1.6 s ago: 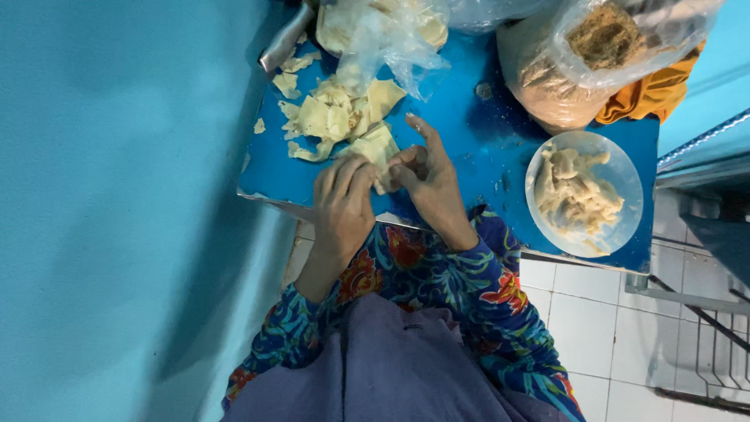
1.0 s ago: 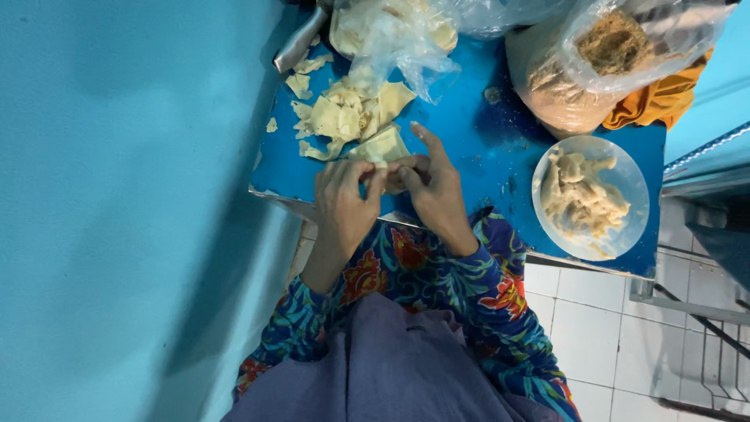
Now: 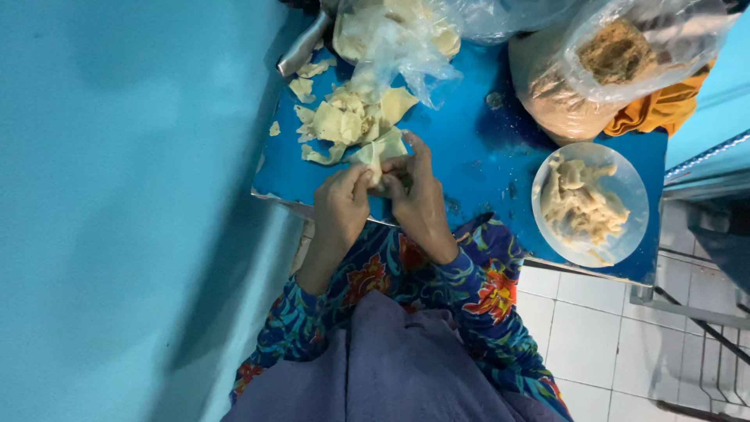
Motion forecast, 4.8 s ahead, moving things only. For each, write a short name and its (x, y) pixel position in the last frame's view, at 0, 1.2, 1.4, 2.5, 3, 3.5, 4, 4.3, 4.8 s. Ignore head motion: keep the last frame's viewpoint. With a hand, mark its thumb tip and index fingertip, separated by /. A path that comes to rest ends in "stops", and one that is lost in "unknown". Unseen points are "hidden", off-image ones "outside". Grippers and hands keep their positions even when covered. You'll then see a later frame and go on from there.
pale yellow pastry wrapper: (381, 155) (463, 204) (464, 205) (462, 204) (461, 201) (467, 206) stops
left hand: (369, 173)/(367, 167) (448, 230)/(450, 218) (448, 231)/(450, 216) (441, 232)/(453, 216) (441, 232)/(452, 216) (438, 229)/(453, 216) (441, 208)/(431, 191) (442, 209)/(431, 197) (443, 205)/(435, 203)
right hand: (387, 178)/(405, 134) (576, 277)/(591, 230) (575, 286)/(586, 231) (488, 202)/(475, 171) (483, 204)/(478, 181) (616, 44)/(624, 26) (622, 89)/(647, 65) (468, 195)/(484, 178) (493, 216)/(497, 198)

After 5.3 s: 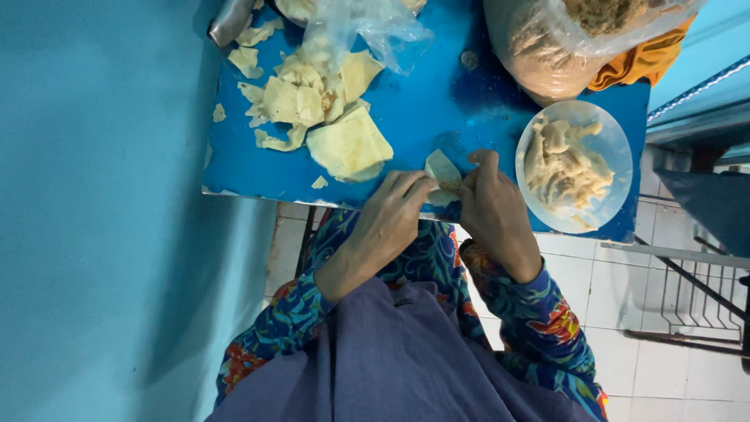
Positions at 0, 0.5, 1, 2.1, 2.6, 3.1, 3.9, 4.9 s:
left hand: (414, 202)/(431, 183) (410, 205)/(430, 183) (409, 204)/(427, 182) (421, 181)/(428, 174) (427, 176)/(429, 169) (418, 196)/(423, 176) (350, 166)/(345, 132) (376, 31)/(380, 19)
right hand: (464, 186)/(473, 160) (465, 185)/(471, 148) (468, 186)/(469, 144) (448, 188)/(444, 138) (448, 183)/(452, 131) (459, 184)/(452, 148) (462, 96)/(473, 42) (363, 177)/(354, 131)

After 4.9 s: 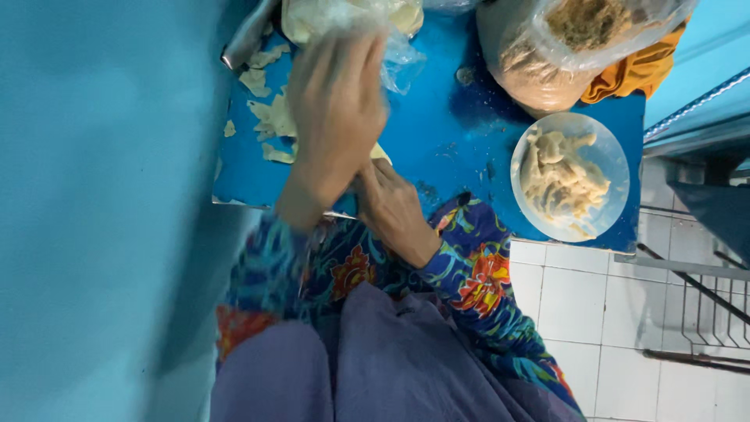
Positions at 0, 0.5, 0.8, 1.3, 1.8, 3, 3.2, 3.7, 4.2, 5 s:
pale yellow pastry wrapper: (377, 152) (377, 152) (377, 152) (341, 152) (347, 156) (436, 184) (436, 189) (435, 185) (431, 185) (437, 187)
right hand: (363, 188)/(353, 144) (371, 206)/(366, 152) (366, 194)/(372, 145) (357, 177)/(364, 126) (362, 175)/(372, 121) (470, 194)/(455, 168) (466, 197)/(433, 165) (451, 180)/(440, 150) (440, 180)/(437, 168) (610, 94)/(599, 71)

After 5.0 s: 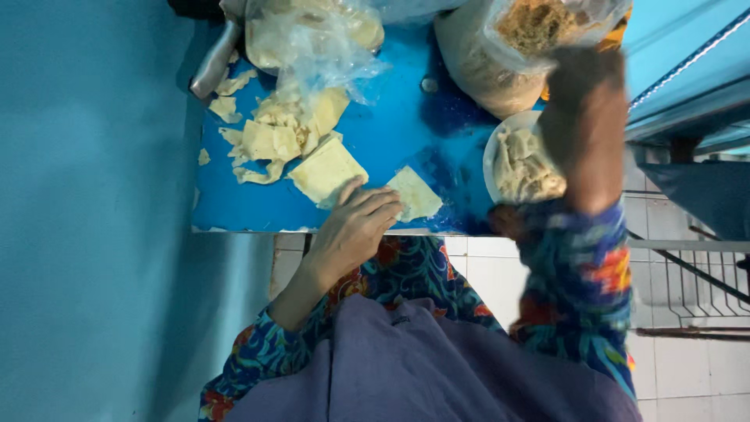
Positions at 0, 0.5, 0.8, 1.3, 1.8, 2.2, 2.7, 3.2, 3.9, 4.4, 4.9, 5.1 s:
left hand: (392, 220)/(399, 207) (384, 209)/(385, 196) (381, 209)/(373, 201) (381, 207)/(375, 203) (392, 208)/(394, 197) (389, 216)/(402, 198) (383, 218)/(402, 199) (381, 219)/(403, 200) (386, 220)/(402, 205) (388, 217)/(400, 204) (391, 210)/(399, 198) (393, 207)/(400, 197)
right hand: (562, 94)/(549, 73) outside (494, 90)/(515, 60) (416, 214)/(404, 194) (437, 194)/(441, 173) (436, 200)/(435, 164) (438, 195)/(435, 161) (433, 203)/(437, 166) (419, 204)/(424, 177) (423, 211)/(434, 159) (416, 228)/(411, 180) (417, 204)/(406, 155)

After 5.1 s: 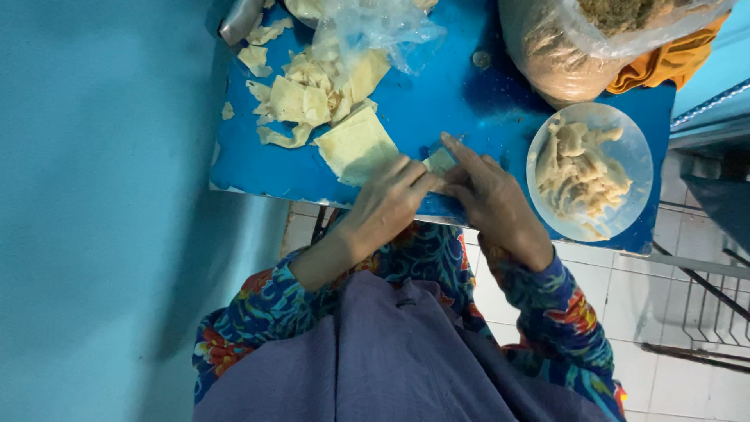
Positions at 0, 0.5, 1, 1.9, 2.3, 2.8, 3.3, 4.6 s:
pale yellow pastry wrapper: (356, 144) (356, 144) (356, 144) (356, 144) (356, 144) (356, 144) (367, 145) (454, 186)
left hand: (422, 190)/(431, 181) (424, 181)/(434, 173) (425, 182)/(429, 173) (417, 193)/(423, 184) (431, 195)/(426, 159) (349, 155)/(339, 118) (350, 156)/(345, 153) (433, 212)/(432, 200)
right hand: (448, 190)/(446, 135) (449, 184)/(449, 130) (452, 185)/(461, 142) (459, 188)/(450, 153) (460, 201)/(453, 157) (453, 172)/(443, 123) (424, 175)/(451, 100) (520, 221)/(521, 184)

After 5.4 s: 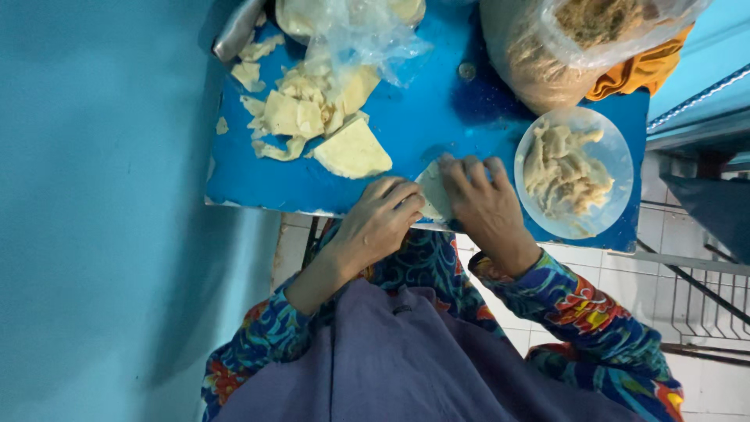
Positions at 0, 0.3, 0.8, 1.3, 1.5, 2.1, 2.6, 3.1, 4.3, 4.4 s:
left hand: (421, 216)/(421, 205) (420, 217)/(421, 206) (421, 215)/(423, 205) (408, 195)/(404, 182) (415, 198)/(402, 184) (413, 199)/(404, 194) (426, 215)/(430, 199) (413, 221)/(433, 202) (427, 198)/(426, 196) (429, 189)/(424, 190)
right hand: (455, 190)/(446, 161) (448, 200)/(435, 166) (631, 32)/(631, 9) outside (593, 81)/(614, 61) (466, 208)/(459, 190) (466, 189)/(467, 166) (468, 199)/(464, 169) (448, 199)/(446, 169) (447, 194)/(444, 160)

